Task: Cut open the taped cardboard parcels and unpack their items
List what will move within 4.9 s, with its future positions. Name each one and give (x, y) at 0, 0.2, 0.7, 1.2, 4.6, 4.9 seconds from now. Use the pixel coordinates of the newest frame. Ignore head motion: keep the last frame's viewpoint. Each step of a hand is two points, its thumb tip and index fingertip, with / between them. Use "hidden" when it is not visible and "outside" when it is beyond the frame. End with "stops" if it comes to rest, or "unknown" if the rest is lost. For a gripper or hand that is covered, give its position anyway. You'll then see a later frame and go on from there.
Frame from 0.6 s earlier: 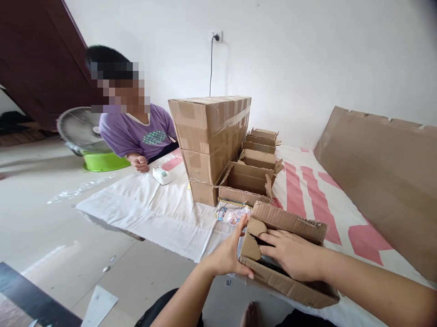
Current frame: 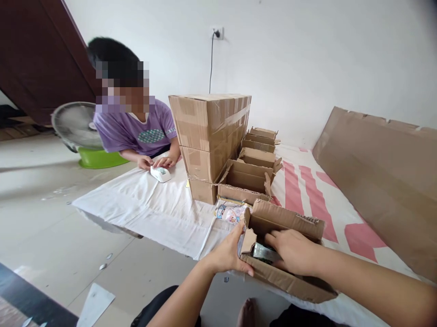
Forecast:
cardboard box with torn flaps: (285, 252) (285, 251) (271, 249) (279, 259) hidden (245, 196)
small green and white carton: (266, 253) (269, 256) (287, 235) (309, 187) (262, 241) (258, 244)
left hand: (256, 280)/(253, 222) (257, 279)/(251, 221) (234, 268)/(230, 213) (293, 205)/(291, 162) unknown
right hand: (276, 263)/(268, 248) (288, 265)/(276, 253) (305, 254)/(290, 226) (310, 202)/(308, 179) (268, 253)/(268, 235) (264, 250)/(267, 235)

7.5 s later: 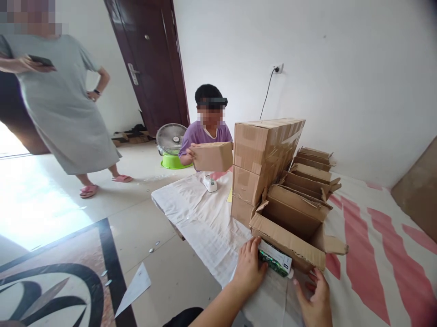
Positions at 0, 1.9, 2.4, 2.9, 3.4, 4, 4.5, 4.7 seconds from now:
small green and white carton: (274, 259) (259, 244) stops
taped cardboard parcel with small holes: (212, 156) (264, 320) outside outside outside outside outside outside
green utility knife: hidden hidden outside outside outside (315, 295) (334, 309) outside
left hand: (263, 267)/(262, 239) (230, 289)/(227, 254) (293, 275)/(284, 274) (281, 275)/(279, 278) (280, 276)/(280, 278) (277, 271)/(279, 277) stops

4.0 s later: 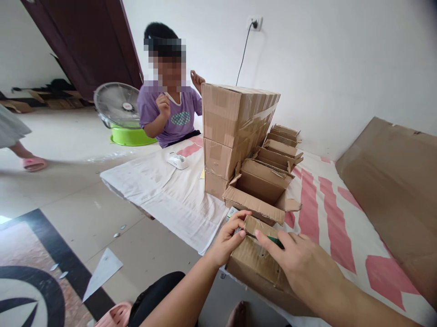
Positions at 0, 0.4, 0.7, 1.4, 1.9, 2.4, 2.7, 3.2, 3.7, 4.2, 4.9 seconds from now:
taped cardboard parcel with small holes: (268, 266) (268, 264) (274, 264) (278, 265) (268, 264) (272, 266) stops
green utility knife: (272, 241) (284, 247) (304, 259) (325, 269) (277, 247) (306, 265) (359, 280) (348, 317) stops
right hand: (287, 251)/(258, 233) (295, 260)/(271, 241) (322, 271)/(288, 251) (369, 289)/(328, 263) (292, 259)/(264, 239) (329, 281)/(287, 253) (361, 293)/(347, 259) (339, 280)/(333, 269) (266, 238)/(264, 236) (267, 235)/(266, 241) (319, 258)/(322, 266)

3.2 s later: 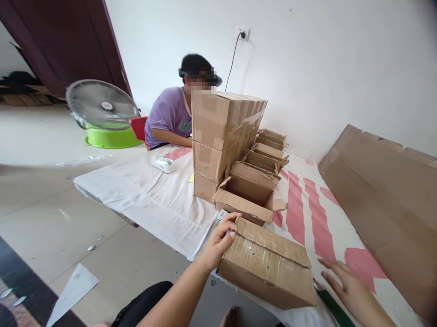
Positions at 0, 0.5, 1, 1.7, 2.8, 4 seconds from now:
left hand: (235, 232)/(238, 236) (236, 233)/(240, 237) (236, 233)/(238, 237) (236, 234)/(240, 236) (236, 231)/(239, 235) (235, 231)/(244, 219)
right hand: (322, 272)/(317, 263) (255, 238)/(253, 236) (256, 235)/(255, 241) (302, 251)/(305, 259) (380, 323)/(385, 326) (289, 265)/(284, 247)

